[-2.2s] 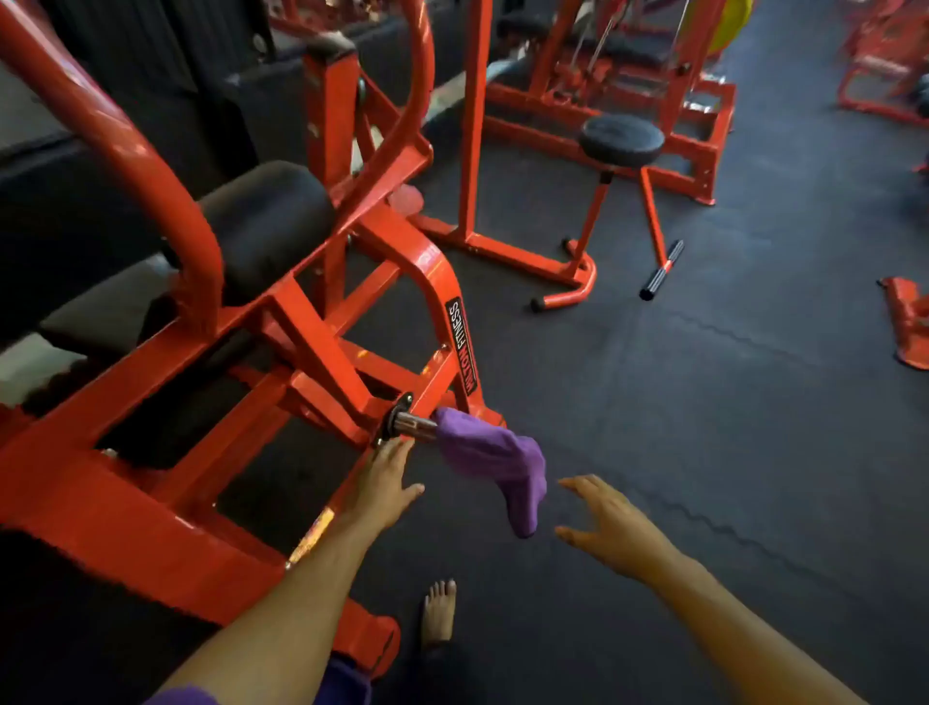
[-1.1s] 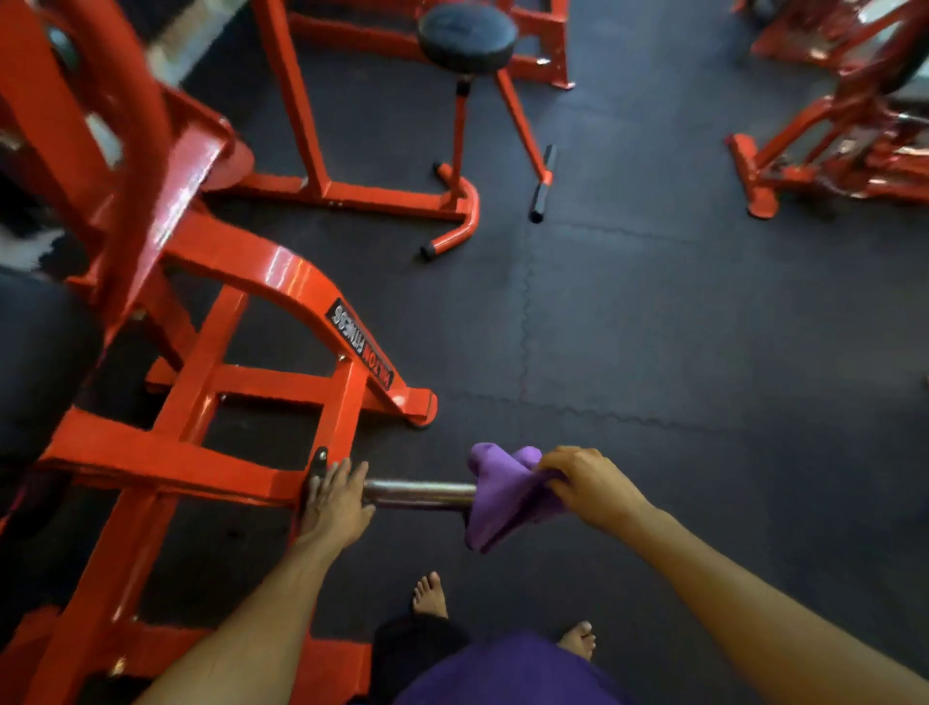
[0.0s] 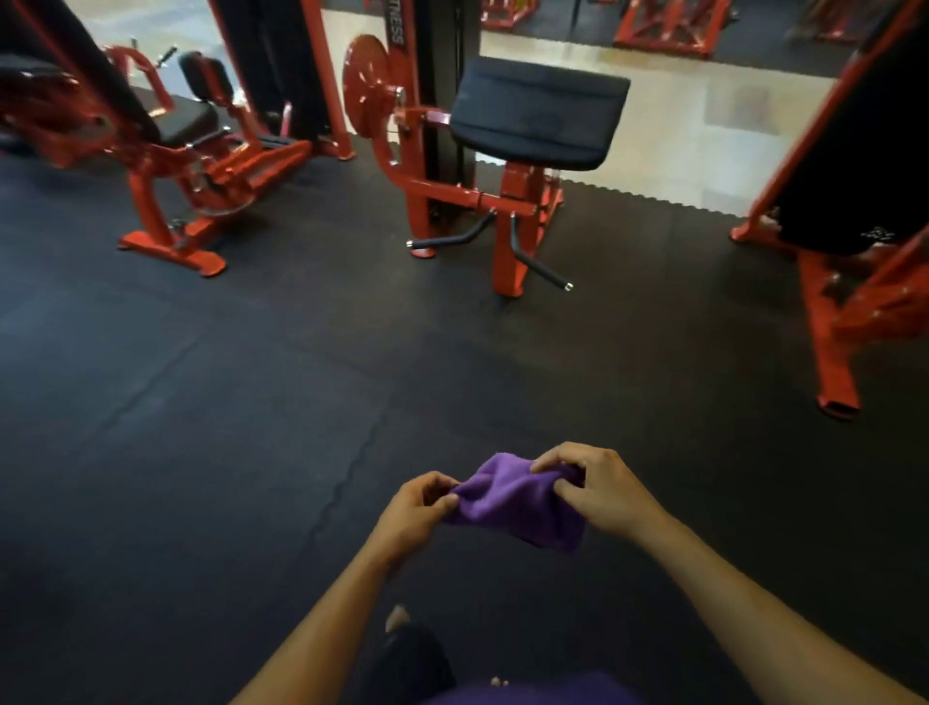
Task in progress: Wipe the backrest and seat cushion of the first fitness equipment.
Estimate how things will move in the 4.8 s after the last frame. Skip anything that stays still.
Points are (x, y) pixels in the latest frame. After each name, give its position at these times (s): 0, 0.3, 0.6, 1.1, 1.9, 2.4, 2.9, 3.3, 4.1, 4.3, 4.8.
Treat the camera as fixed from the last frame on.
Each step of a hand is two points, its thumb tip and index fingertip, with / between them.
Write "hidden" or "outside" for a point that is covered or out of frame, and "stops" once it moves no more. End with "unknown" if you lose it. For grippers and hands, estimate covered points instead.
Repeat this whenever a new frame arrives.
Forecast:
purple towel: (515, 500) (504, 425) (483, 359) (584, 290) (719, 189) (828, 182) outside outside outside outside outside
left hand: (453, 505)/(460, 500) (460, 402)/(469, 398) (522, 353)/(535, 356) (575, 278)/(584, 278) (713, 203)/(714, 210) (818, 190)/(825, 184) (923, 158)/(920, 150) outside outside outside outside
right hand: (564, 489)/(535, 480) (555, 435)/(528, 414) (551, 382)/(535, 345) (600, 315)/(604, 314) (746, 193)/(746, 178) (858, 196)/(871, 189) outside outside outside outside outside

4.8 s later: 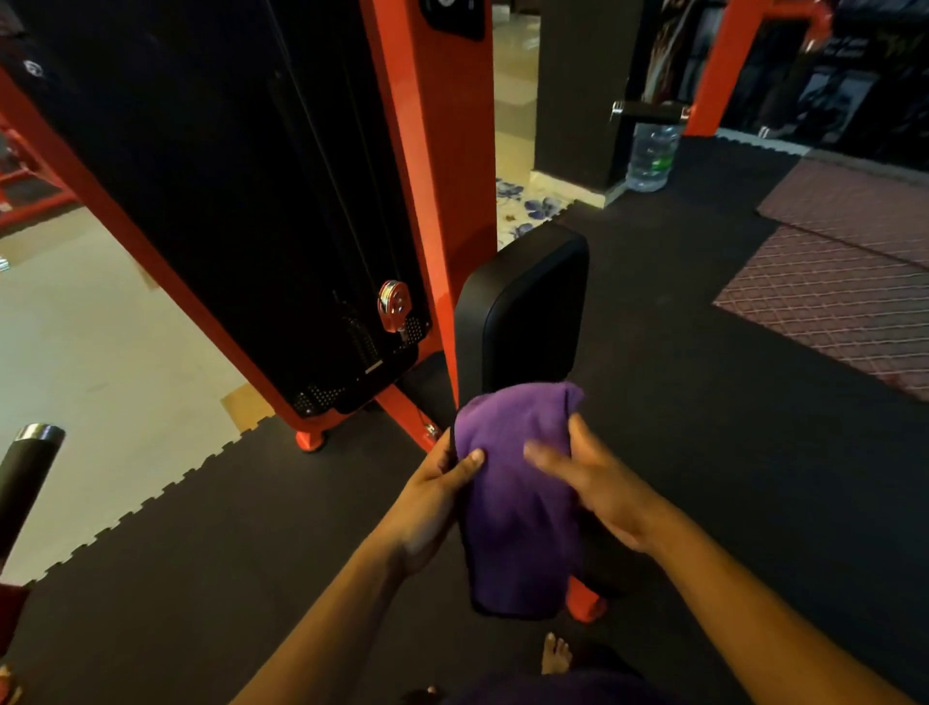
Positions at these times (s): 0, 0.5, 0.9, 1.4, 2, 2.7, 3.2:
purple towel: (518, 494) (541, 391) (528, 399) (572, 399) (553, 307) (556, 308) (539, 321)
left hand: (489, 455)/(491, 422) (502, 409)/(509, 337) (488, 347)/(530, 326) (427, 279)/(433, 222) (461, 199)/(450, 144) (453, 200)/(434, 139) (455, 201)/(439, 145)
right hand: (521, 446)/(529, 411) (569, 408)/(587, 331) (589, 394)/(569, 313) (619, 345)/(603, 321) (508, 227)/(521, 231) (531, 223)/(530, 228) (529, 243)/(535, 231)

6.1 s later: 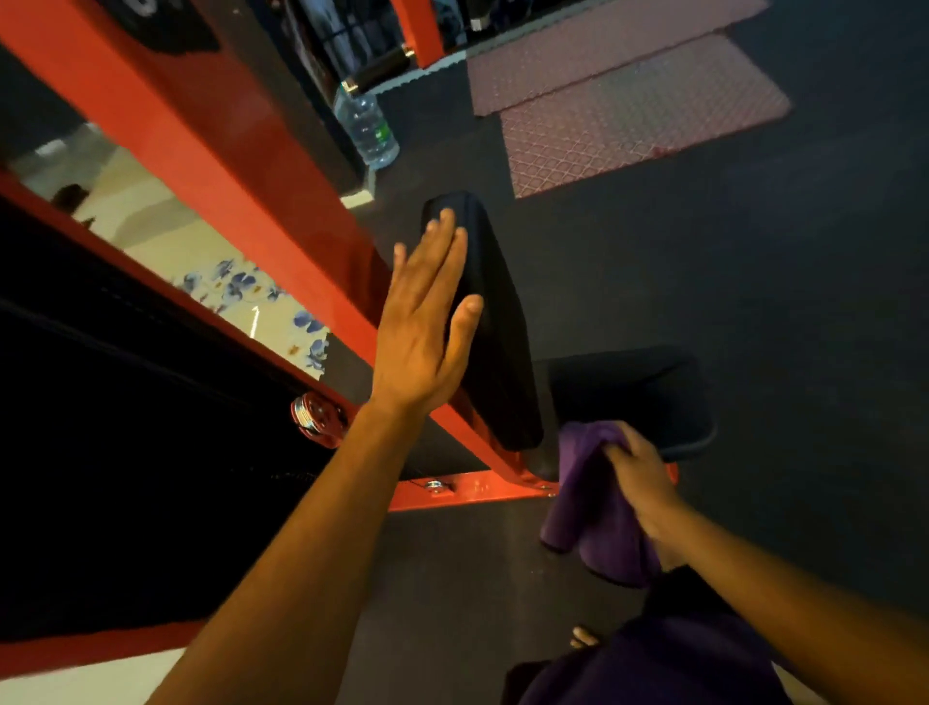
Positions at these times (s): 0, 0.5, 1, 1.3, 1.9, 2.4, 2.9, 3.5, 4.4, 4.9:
purple towel: (595, 506) (577, 473) (562, 447) (541, 469) (553, 413) (534, 354) (546, 346) (488, 220) (525, 290) (526, 289)

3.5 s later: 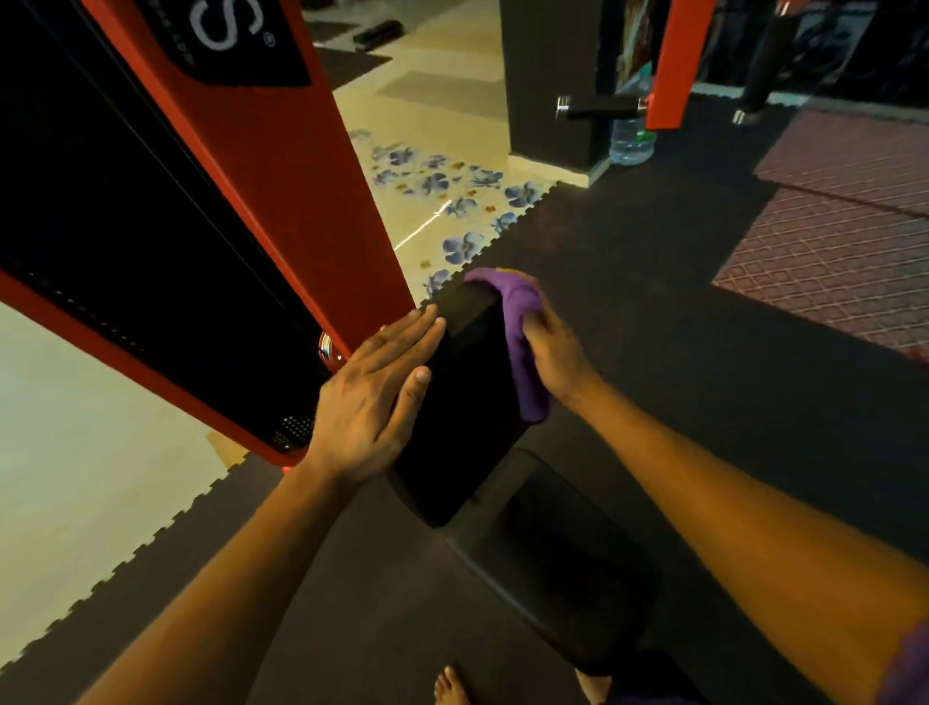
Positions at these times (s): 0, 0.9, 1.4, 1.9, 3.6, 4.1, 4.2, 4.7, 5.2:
purple towel: (521, 334) (537, 405) (535, 406) (524, 472) (471, 354) (448, 490) (423, 468) (423, 495) (523, 447)
left hand: (419, 363)/(433, 316) (417, 364)/(421, 316) (418, 365)/(428, 315) (412, 369)/(439, 320) (422, 340)/(448, 296) (434, 357)/(466, 314) stops
right hand: (525, 311)/(502, 291) (539, 350)/(519, 355) (538, 358)/(518, 365) (557, 440)/(554, 420) (436, 365)/(492, 343) (413, 449)/(467, 451) (429, 463)/(471, 437) (455, 463)/(479, 439) (500, 392)/(516, 363)

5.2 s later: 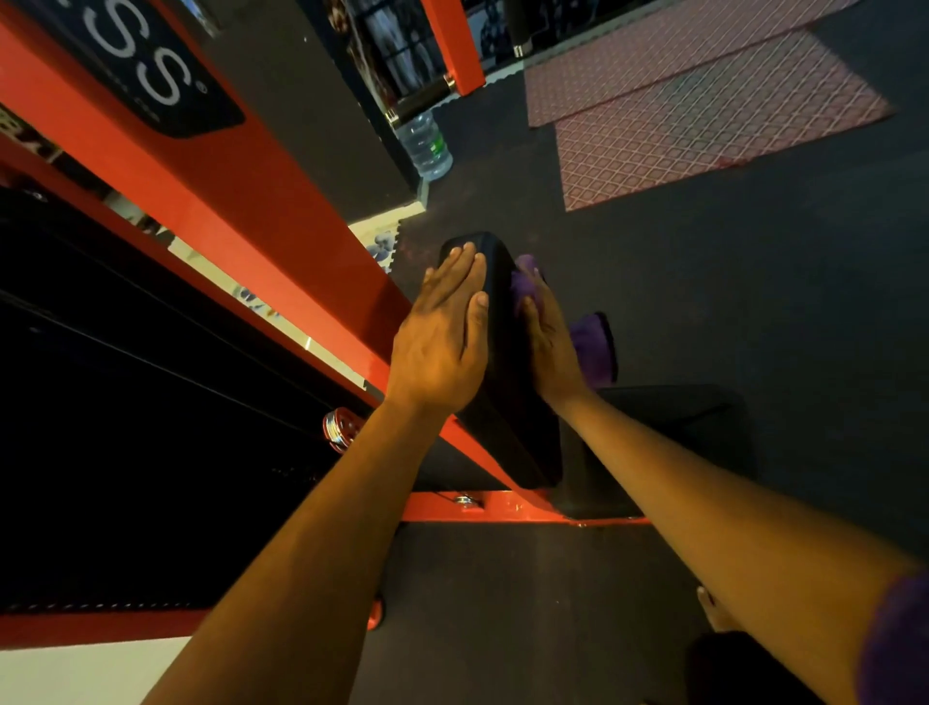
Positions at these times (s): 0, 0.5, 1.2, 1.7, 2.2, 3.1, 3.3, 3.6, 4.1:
purple towel: (581, 337) (585, 383) (750, 442) (802, 351) (707, 381) (582, 391) (675, 384) (609, 392) (592, 386)
left hand: (474, 290)/(468, 254) (472, 292)/(469, 254) (651, 465)/(636, 419) (667, 438)/(617, 435) (642, 434)/(601, 448) (637, 442)/(597, 450) stops
right hand: (532, 309)/(523, 286) (539, 332)/(541, 316) (759, 376)/(743, 397) (773, 304)/(771, 320) (682, 369)/(667, 371) (567, 392)/(553, 394) (663, 385)/(643, 377) (592, 387)/(577, 386) (591, 388)/(573, 388)

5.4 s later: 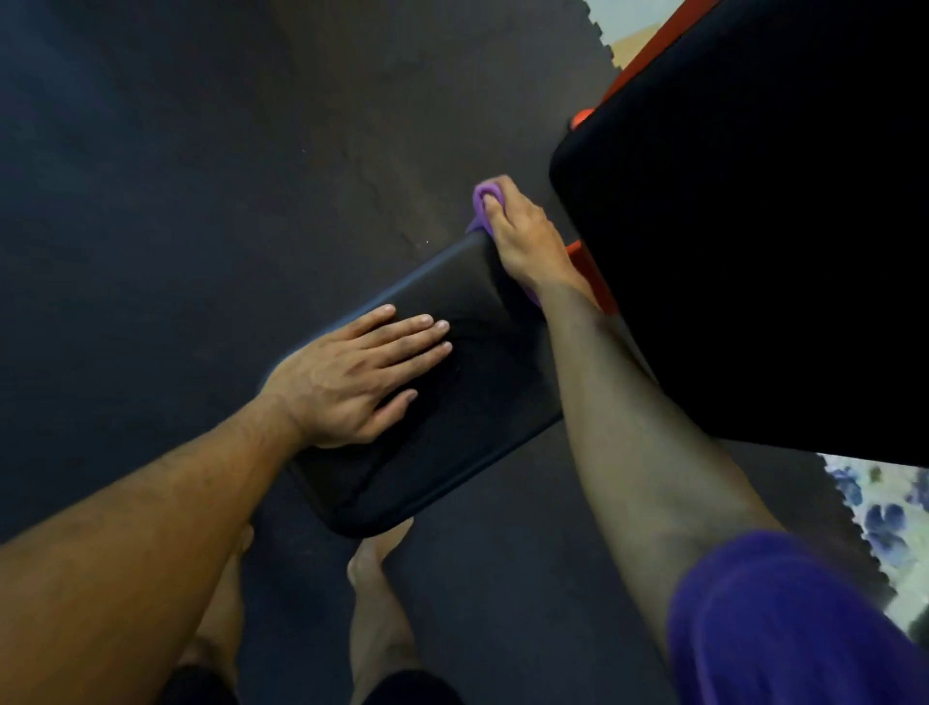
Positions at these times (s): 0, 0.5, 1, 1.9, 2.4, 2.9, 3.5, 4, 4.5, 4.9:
purple towel: (488, 206) (580, 370) (540, 268) (503, 600) (281, 626) (332, 515) (320, 487) (275, 353) (428, 255) (241, 398)
left hand: (410, 386)/(442, 338) (408, 382)/(442, 335) (405, 386)/(442, 335) (390, 405)/(460, 352) (379, 427)/(437, 475) (394, 403)/(419, 472) (397, 413)/(419, 475) (349, 380)/(307, 433) (349, 378)/(304, 430) (346, 373)/(305, 427)
right hand: (493, 205)/(484, 211) (574, 323)/(560, 307) (543, 263)/(539, 256) (569, 602)/(572, 559) (310, 704)/(336, 677) (346, 541)/(356, 550) (333, 538)/(335, 551) (236, 390)/(231, 410) (424, 254)/(418, 274) (217, 405)/(224, 415)

